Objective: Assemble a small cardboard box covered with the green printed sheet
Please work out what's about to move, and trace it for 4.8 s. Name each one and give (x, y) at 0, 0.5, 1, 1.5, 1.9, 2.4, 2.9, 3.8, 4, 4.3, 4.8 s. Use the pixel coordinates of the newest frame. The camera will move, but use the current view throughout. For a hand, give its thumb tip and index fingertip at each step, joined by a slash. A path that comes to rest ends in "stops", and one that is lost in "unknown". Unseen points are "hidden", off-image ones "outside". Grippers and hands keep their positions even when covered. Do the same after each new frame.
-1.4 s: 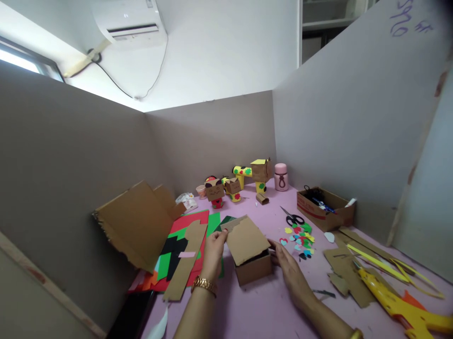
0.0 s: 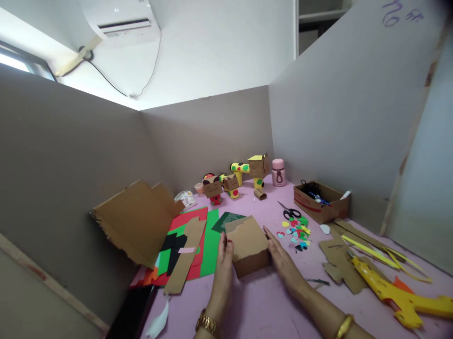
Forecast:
small cardboard box frame with printed inside: (251, 259) (251, 260) (250, 261) (252, 264) (244, 266) (241, 264) (250, 264) (249, 267) (251, 265) (268, 273) (264, 268)
square cardboard panel with green printed back: (246, 237) (245, 238) (246, 239) (248, 243) (243, 255) (251, 281) (263, 293) (264, 299) (273, 310) (282, 317) (282, 317)
left hand: (228, 238)/(225, 231) (232, 247)/(229, 236) (235, 246)/(240, 240) (235, 256)/(235, 246) (233, 273)/(217, 245) (240, 278)/(211, 250) (248, 289)/(220, 257) (249, 294)/(219, 259) (238, 293)/(235, 284) (250, 306)/(271, 313) (229, 268)/(242, 256)
right hand: (269, 239)/(263, 228) (265, 241)/(260, 228) (265, 241)/(260, 228) (269, 250)/(260, 231) (260, 265)/(257, 232) (258, 269)/(257, 245) (261, 268)/(258, 233) (259, 271)/(261, 229) (270, 244)/(266, 229) (277, 244)/(264, 236) (274, 246)/(265, 235)

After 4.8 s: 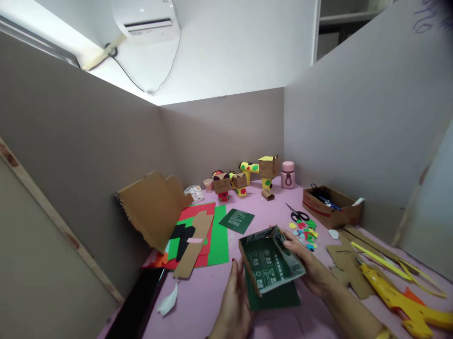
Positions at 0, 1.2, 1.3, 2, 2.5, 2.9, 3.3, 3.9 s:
small cardboard box frame with printed inside: (272, 261) (265, 268) (264, 269) (262, 269) (264, 268) (248, 257) (224, 243) (212, 244)
square cardboard panel with green printed back: (273, 282) (266, 279) (264, 279) (251, 233) (252, 233) (246, 252) (244, 254) (234, 249)
left hand: (237, 257)/(249, 249) (246, 266)/(243, 249) (245, 265)/(241, 250) (246, 291)/(228, 237) (247, 292)/(231, 241) (228, 259)/(226, 246) (210, 250)/(214, 242) (198, 254)/(210, 241)
right hand: (283, 240)/(274, 230) (275, 250)/(268, 239) (275, 249)/(268, 237) (275, 264)/(267, 231) (279, 256)/(268, 231) (285, 235)/(271, 228) (279, 272)/(276, 256) outside/(331, 323)

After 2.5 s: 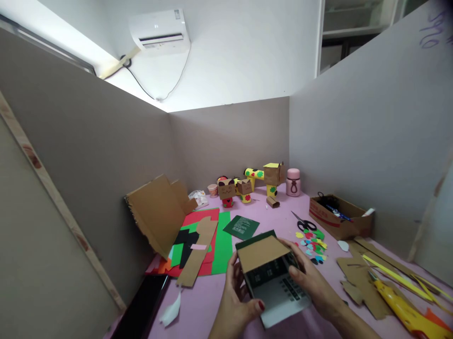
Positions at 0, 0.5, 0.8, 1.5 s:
small cardboard box frame with printed inside: (273, 279) (256, 265) (231, 250) (218, 251)
square cardboard panel with green printed back: (260, 240) (254, 261) (249, 265) (238, 261)
left hand: (256, 303)/(238, 248) (235, 267)/(233, 253) (216, 257)/(220, 249) (204, 260)/(216, 248)
right hand: (289, 266)/(276, 239) (295, 244)/(279, 237) (289, 283)/(285, 266) outside

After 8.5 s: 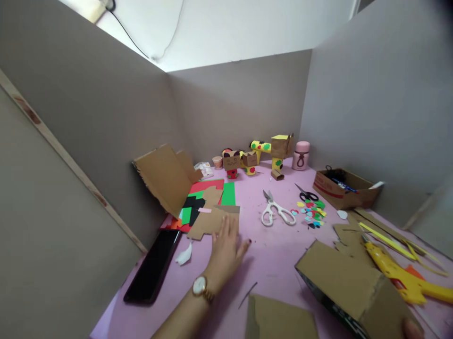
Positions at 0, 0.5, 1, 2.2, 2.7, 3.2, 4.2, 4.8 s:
small cardboard box frame with printed inside: hidden (355, 300) (352, 299) (291, 326) (287, 327) (284, 326) (286, 329) (287, 331)
thin dark cardboard sliver: (248, 295) (252, 290) hidden (227, 199) stops
left hand: (247, 244)/(237, 221) (255, 318)/(256, 293) (222, 254)/(227, 248) outside/(234, 289) outside/(251, 282) unknown

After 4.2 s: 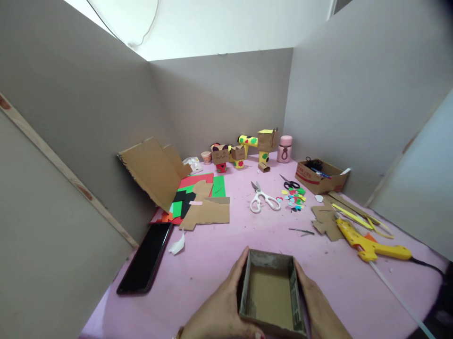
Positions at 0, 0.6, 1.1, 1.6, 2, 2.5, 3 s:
small cardboard box frame with printed inside: (272, 294) (273, 295) (284, 292) (287, 292) (288, 292) (273, 294) (278, 305)
left hand: outside/(247, 249) outside/(248, 251) outside/(237, 245) outside/(243, 252) outside/(240, 257) (247, 320)/(235, 248) (254, 328)/(249, 270)
right hand: (281, 318)/(292, 263) (285, 331)/(302, 260) (293, 327)/(320, 259) outside/(324, 250) (318, 338)/(309, 252) (307, 332)/(289, 255) (309, 293)/(287, 258)

